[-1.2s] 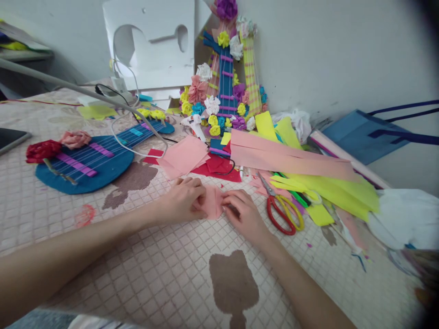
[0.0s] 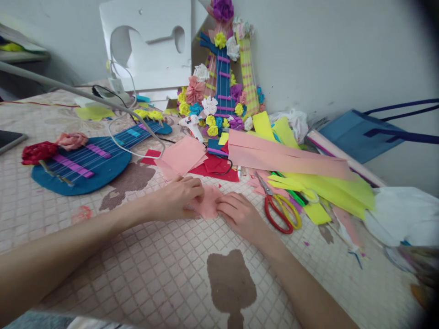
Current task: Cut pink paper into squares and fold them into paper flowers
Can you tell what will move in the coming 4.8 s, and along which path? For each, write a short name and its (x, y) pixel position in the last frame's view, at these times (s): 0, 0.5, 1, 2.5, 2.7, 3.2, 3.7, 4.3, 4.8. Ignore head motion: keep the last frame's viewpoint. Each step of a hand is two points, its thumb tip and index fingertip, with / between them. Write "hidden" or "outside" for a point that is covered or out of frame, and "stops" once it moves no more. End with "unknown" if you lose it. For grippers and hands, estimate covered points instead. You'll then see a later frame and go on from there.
left hand: (199, 213)/(198, 204) (202, 207)/(198, 209) (201, 213)/(202, 204) (201, 203)/(198, 208) (201, 204)/(196, 208) (201, 203)/(196, 208) (202, 203)/(196, 207) (197, 203)/(204, 205) (195, 204)/(200, 204)
right hand: (221, 212)/(214, 213) (225, 213)/(216, 213) (224, 211)/(217, 211) (220, 205)/(221, 208) (221, 204)/(222, 208) (220, 204)/(221, 208) (220, 205)/(221, 208) (223, 205)/(216, 203) (226, 207)/(218, 205)

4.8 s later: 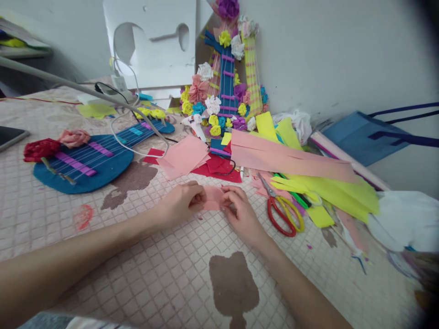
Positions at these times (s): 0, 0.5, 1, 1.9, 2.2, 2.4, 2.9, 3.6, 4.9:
folded pink paper piece: (213, 198) (210, 197) (214, 197) (216, 193) (213, 193) (214, 193) (210, 203) (212, 206) (209, 209)
left hand: (197, 205)/(203, 205) (198, 189)/(201, 184) (200, 192)/(200, 190) (197, 199)/(201, 188) (199, 189)/(211, 179) (199, 190)/(207, 192) (193, 199)/(209, 194) (201, 204)/(198, 211) (199, 211)/(198, 216)
right hand: (228, 208)/(221, 206) (230, 203)/(222, 203) (237, 197)/(232, 189) (227, 208)/(220, 209) (232, 210)/(224, 210) (234, 204)/(226, 202) (227, 209)/(220, 206) (225, 215)/(219, 214) (219, 220)/(215, 220)

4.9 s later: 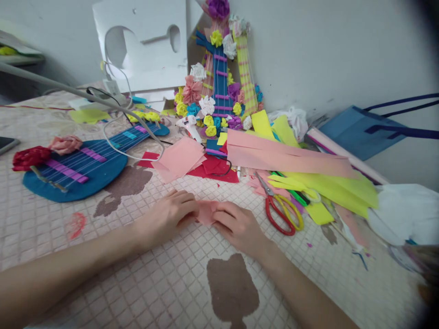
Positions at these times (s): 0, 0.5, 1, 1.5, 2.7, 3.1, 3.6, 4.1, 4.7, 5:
left hand: (195, 214)/(195, 219) (196, 217)/(195, 222) (196, 216)/(194, 222) (194, 217)/(194, 221) (192, 215)/(191, 218) (192, 215)/(191, 216) (193, 214)/(195, 217) (192, 214)/(198, 210) (193, 213)/(201, 213) (194, 212)/(200, 214)
right hand: (216, 222)/(211, 222) (217, 223)/(212, 228) (216, 224)/(213, 226) (216, 223)/(218, 225) (220, 217)/(220, 222) (219, 217)/(219, 220) (218, 216)/(215, 217) (219, 217)/(211, 208) (219, 215)/(208, 209) (216, 220)/(206, 216)

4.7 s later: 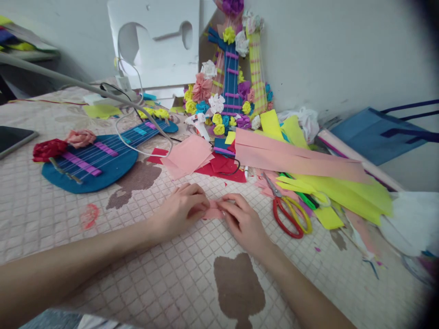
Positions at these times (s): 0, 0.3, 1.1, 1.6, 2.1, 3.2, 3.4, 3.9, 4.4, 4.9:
left hand: (200, 210)/(208, 211) (202, 209)/(208, 211) (203, 206)/(206, 209) (211, 217)/(208, 212) (206, 213)/(206, 208) (203, 203)/(203, 206) (202, 201)/(202, 203) (203, 199)/(201, 202) (202, 197)/(203, 197) (203, 197)/(205, 196)
right hand: (227, 213)/(216, 207) (224, 219)/(213, 213) (227, 215)/(220, 211) (226, 214)/(216, 214) (224, 214)/(216, 214) (227, 204)/(226, 207) (226, 201)/(227, 205) (225, 199)/(227, 204) (225, 199)/(225, 198) (227, 202)/(227, 204)

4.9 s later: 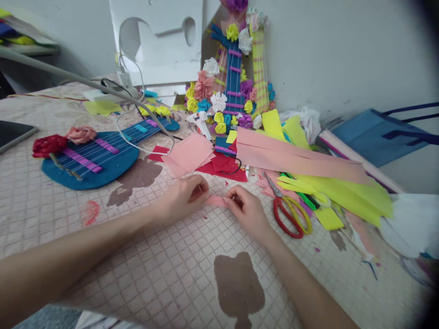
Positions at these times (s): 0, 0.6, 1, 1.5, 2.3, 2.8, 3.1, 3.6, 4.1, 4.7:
left hand: (204, 195)/(206, 194) (210, 203)/(210, 208) (210, 201)/(209, 205) (204, 190)/(202, 195) (209, 195)/(206, 200) (212, 191)/(209, 203) (210, 194)/(208, 202) (209, 192)/(206, 199) (217, 212)/(211, 212) (213, 197)/(206, 204)
right hand: (228, 200)/(228, 203) (215, 209)/(215, 209) (217, 208)/(217, 210) (228, 205)/(225, 204) (219, 214)/(220, 200) (225, 203)/(225, 210) (227, 201)/(227, 208) (232, 199)/(233, 206) (218, 209)/(218, 209) (223, 206)/(225, 213)

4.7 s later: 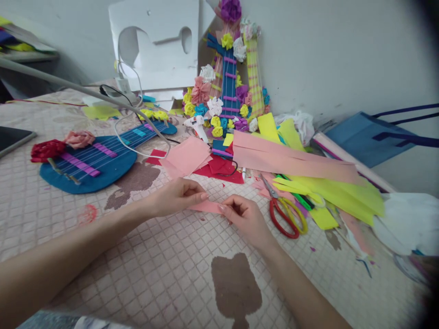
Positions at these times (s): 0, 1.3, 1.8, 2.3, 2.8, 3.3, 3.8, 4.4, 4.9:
folded pink paper piece: (207, 207) (217, 200) (241, 188) (275, 188) (272, 190) (263, 187) stops
red and yellow scissors: (281, 207) (281, 207) (282, 208) (285, 210) (303, 204) (284, 209) stops
left hand: (210, 199)/(203, 206) (212, 193)/(212, 193) (233, 188)/(225, 191) (274, 190)/(275, 192) (267, 190)/(268, 195) (258, 187)/(259, 184) (193, 174)/(194, 174) (200, 179)/(199, 183) (185, 169)/(189, 170)
right hand: (220, 207)/(222, 214) (234, 201)/(235, 207) (283, 201)/(284, 200) (284, 212)/(292, 207) (301, 209)/(314, 208) (283, 215)/(292, 214) (264, 207)/(264, 210) (232, 212)/(228, 210) (230, 215)/(225, 213)

